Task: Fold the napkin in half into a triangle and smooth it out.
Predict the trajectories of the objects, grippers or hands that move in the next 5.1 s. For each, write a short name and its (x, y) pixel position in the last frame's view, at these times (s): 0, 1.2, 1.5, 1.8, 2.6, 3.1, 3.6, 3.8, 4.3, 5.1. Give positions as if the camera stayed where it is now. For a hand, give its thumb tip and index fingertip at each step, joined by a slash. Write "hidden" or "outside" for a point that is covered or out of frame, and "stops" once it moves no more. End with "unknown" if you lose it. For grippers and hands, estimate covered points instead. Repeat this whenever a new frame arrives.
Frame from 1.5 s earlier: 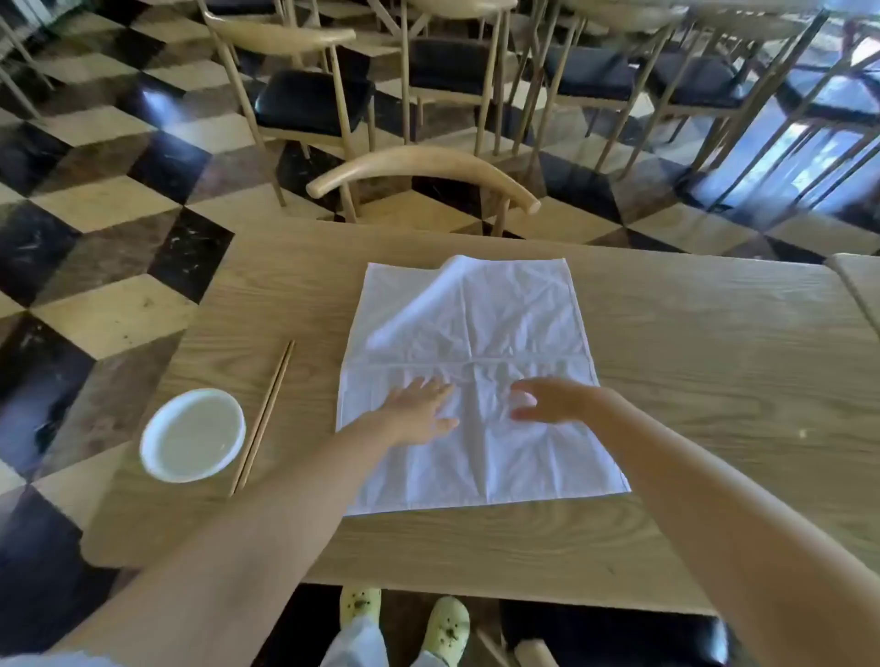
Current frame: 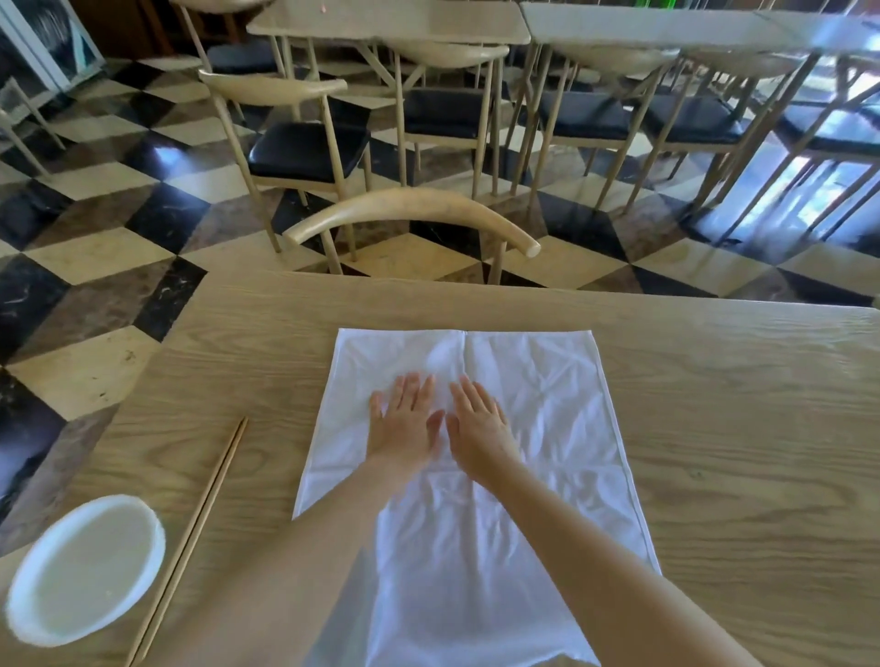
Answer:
white cloth napkin: (470, 474) (472, 488) (467, 476) (470, 489) (468, 493) (472, 505) (470, 504) (465, 504) (438, 477) (391, 435)
left hand: (435, 407)/(426, 369) (403, 413)/(378, 379) (432, 455)/(409, 422) (378, 552)/(352, 496) outside/(390, 609) outside/(381, 631) outside/(378, 633) outside/(418, 635) (388, 585)/(386, 608) (297, 556)/(300, 553)
right hand: (451, 411)/(456, 378) (561, 431)/(570, 395) (478, 453)/(491, 419) (524, 541)/(541, 487) (640, 663)/(617, 627) outside (665, 662)/(658, 661) (634, 579)/(626, 577) (503, 377)/(489, 368) (348, 329)/(340, 329)

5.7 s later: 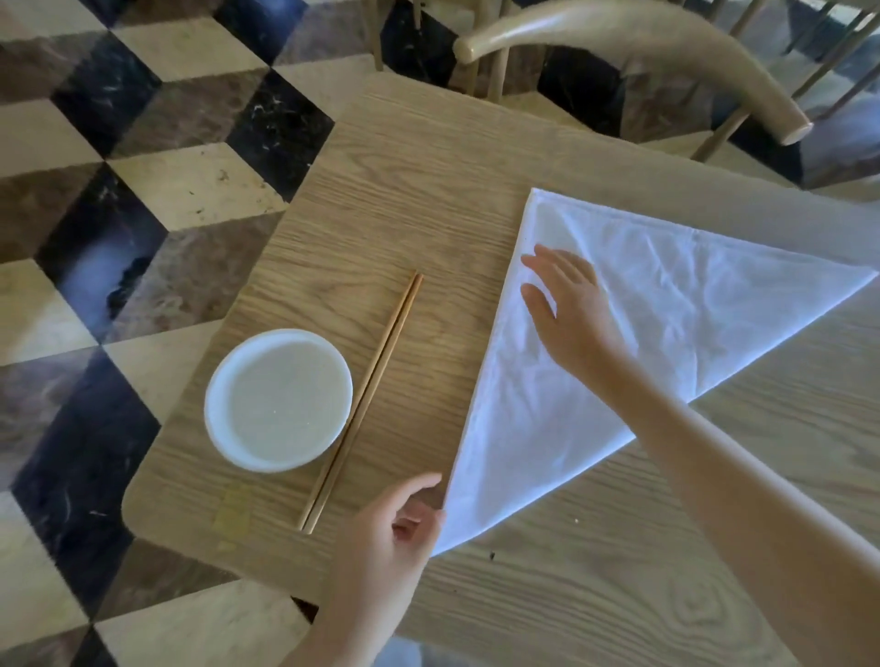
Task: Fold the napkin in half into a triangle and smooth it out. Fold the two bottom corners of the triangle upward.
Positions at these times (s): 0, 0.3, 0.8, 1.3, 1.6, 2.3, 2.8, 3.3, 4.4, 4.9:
white cloth napkin: (605, 337) (612, 344) (621, 354) (623, 346) (618, 335) (605, 342) (601, 339) (602, 337) (591, 345) (598, 343)
left hand: (442, 519)/(454, 486) (449, 560)/(456, 543) (434, 537)/(435, 543) (523, 455)/(503, 404) (524, 457)/(496, 402) (528, 455)/(499, 406) (530, 459)/(501, 406) (582, 325)/(580, 281) (595, 236)/(586, 189) (729, 234)/(710, 224)
right hand: (526, 284)/(527, 260) (513, 387)/(517, 330) (504, 386)/(516, 327) (552, 376)/(553, 327) (562, 347)/(562, 296) (588, 199)/(577, 201) (584, 190)/(573, 197) (618, 292)/(631, 255) (808, 297)/(866, 281) (778, 228)/(781, 231)

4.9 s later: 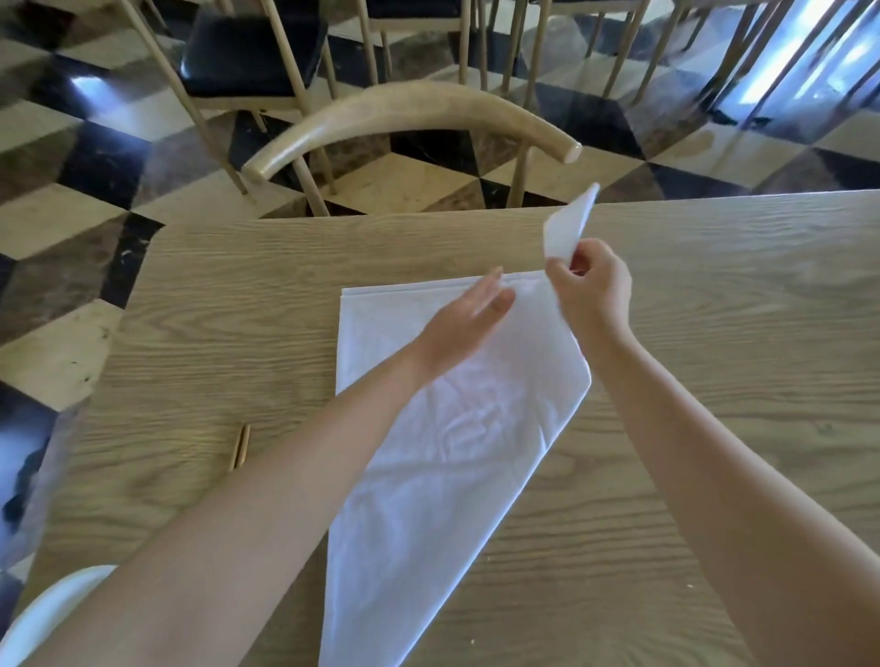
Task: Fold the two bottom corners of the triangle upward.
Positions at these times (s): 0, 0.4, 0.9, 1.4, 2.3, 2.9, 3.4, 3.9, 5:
white cloth napkin: (447, 426) (427, 427) (426, 425) (422, 438) (425, 430) stops
left hand: (512, 289)/(507, 275) (377, 287)/(380, 285) (343, 304)/(348, 285) (424, 303)/(424, 270) (531, 404)/(535, 354) (528, 396)/(533, 349) (539, 412)/(529, 345) (519, 331)/(513, 284) (406, 312)/(394, 270)
right hand: (556, 265)/(557, 269) (415, 350)/(413, 320) (519, 431)/(520, 419) (529, 456)/(524, 425) (561, 454)/(564, 452) (555, 441)/(557, 444) (547, 467)/(543, 428) (551, 469)/(542, 424) (500, 449)/(507, 390)

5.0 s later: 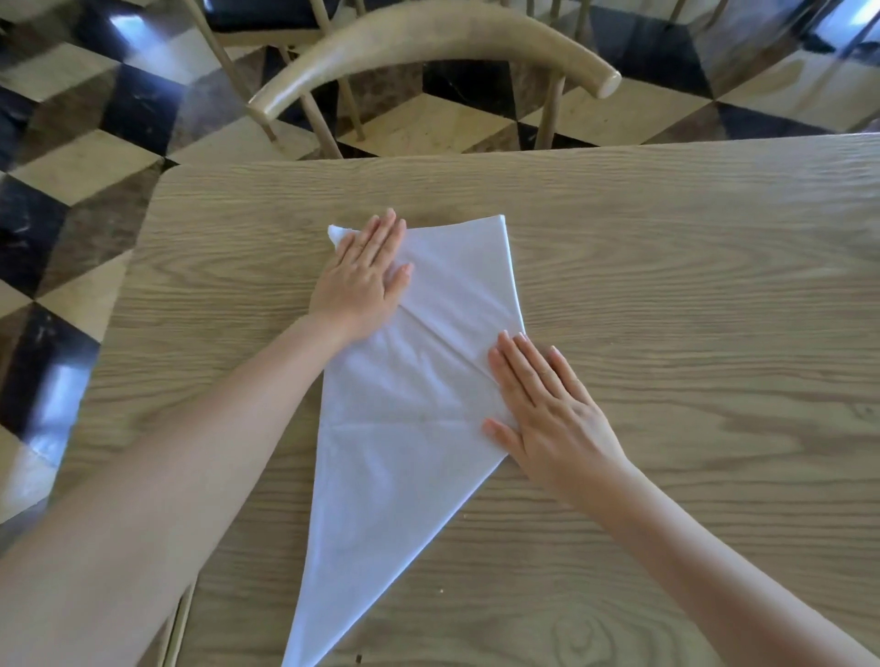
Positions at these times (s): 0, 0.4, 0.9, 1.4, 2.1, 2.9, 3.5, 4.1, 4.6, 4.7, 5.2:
white cloth napkin: (413, 385) (413, 390) (414, 389) (415, 409) (409, 422) (415, 345) (425, 329) stops
left hand: (404, 263)/(395, 218) (390, 255)/(371, 212) (440, 323)/(433, 272) (426, 551)/(428, 484) (262, 589)/(281, 581) (308, 279)/(301, 263) (332, 262)/(330, 244) (406, 327)/(418, 294) (486, 416)/(480, 348) (486, 415)/(474, 340) (491, 412)/(488, 375)
right hand: (489, 411)/(504, 350) (500, 418)/(520, 363) (507, 459)/(513, 397) (480, 502)/(465, 483) (480, 477)/(447, 426) (519, 419)/(517, 394) (526, 422)/(530, 398) (568, 412)/(556, 388) (535, 442)/(521, 414) (549, 444)/(532, 418) (541, 398)/(537, 407)

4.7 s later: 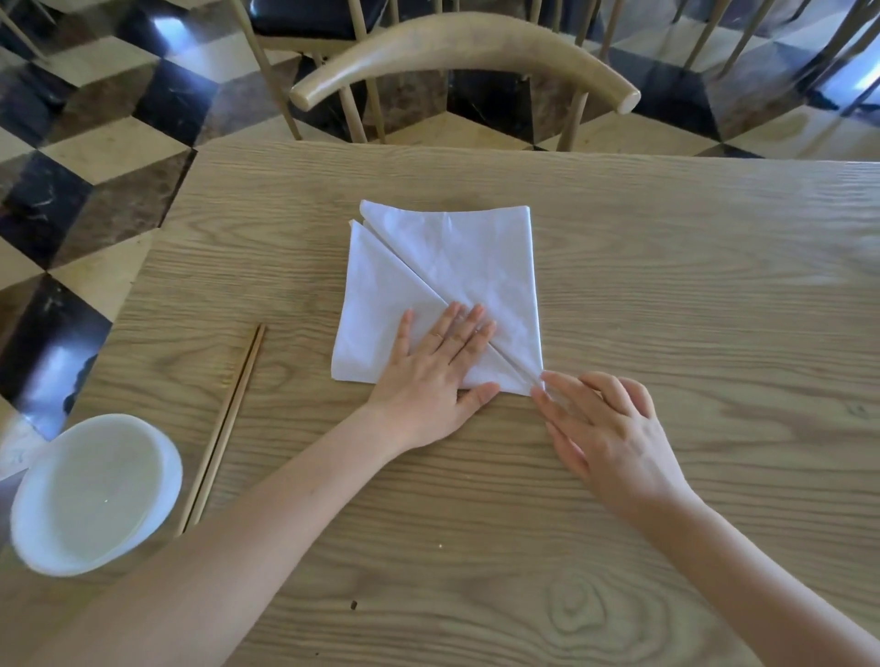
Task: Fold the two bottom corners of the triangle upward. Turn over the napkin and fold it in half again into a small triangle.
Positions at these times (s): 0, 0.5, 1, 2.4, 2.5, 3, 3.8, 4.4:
white cloth napkin: (443, 298) (442, 299) (441, 295) (495, 425) (494, 401) (494, 384) (483, 379) (485, 389)
left hand: (497, 381)/(490, 314) (501, 381)/(502, 345) (487, 360)/(494, 354) (467, 324)/(441, 343) (459, 303)/(443, 326) (401, 371)/(391, 354) (471, 476)/(486, 436) (481, 533)/(486, 536)
right hand: (556, 414)/(541, 389) (551, 369)/(546, 377) (542, 346)/(528, 335) (509, 292)/(501, 292) (506, 271)/(502, 274) (589, 361)/(599, 364) (598, 396)/(601, 368) (610, 380)/(603, 356)

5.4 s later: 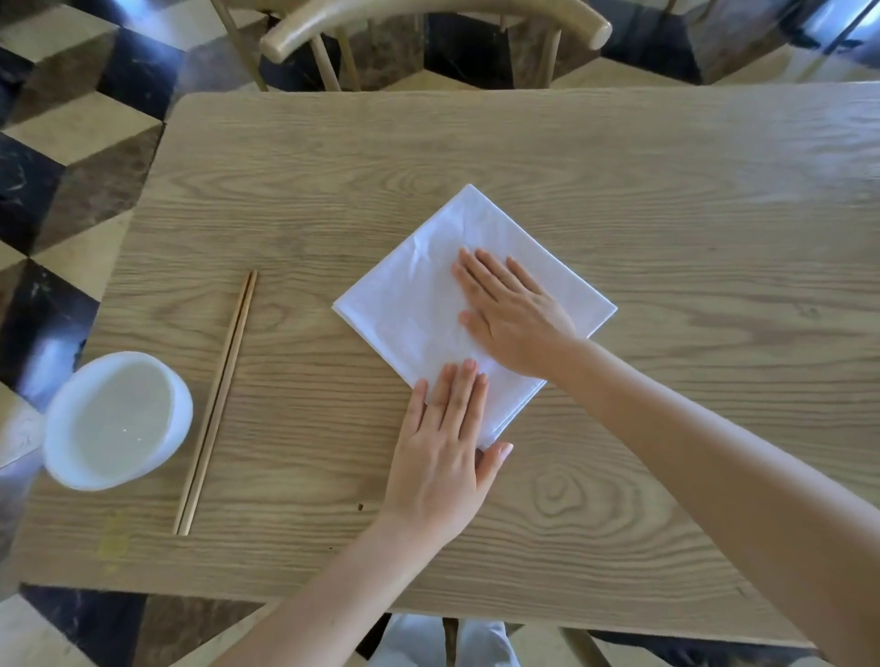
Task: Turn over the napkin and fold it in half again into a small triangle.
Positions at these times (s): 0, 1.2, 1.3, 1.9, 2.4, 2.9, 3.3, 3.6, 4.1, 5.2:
white cloth napkin: (474, 309) (465, 314) (467, 314) (465, 352) (473, 358) (472, 358) (473, 356) (472, 354) (470, 356) (477, 366)
left hand: (501, 436)/(472, 375) (484, 361)/(482, 319) (468, 334)/(476, 296) (416, 408)/(437, 418) (451, 409)/(436, 403) (494, 392)/(466, 350) (495, 399)/(467, 344) (466, 330)/(458, 288) (366, 316)/(359, 273) (449, 317)/(461, 300)
right hand: (464, 310)/(459, 259) (468, 187)/(469, 184) (464, 187)/(461, 181) (475, 403)/(467, 410) (498, 421)/(487, 429) (492, 363)/(488, 318) (569, 325)/(579, 277) (468, 373)/(493, 321) (469, 374)/(495, 327) (472, 314)/(474, 315)

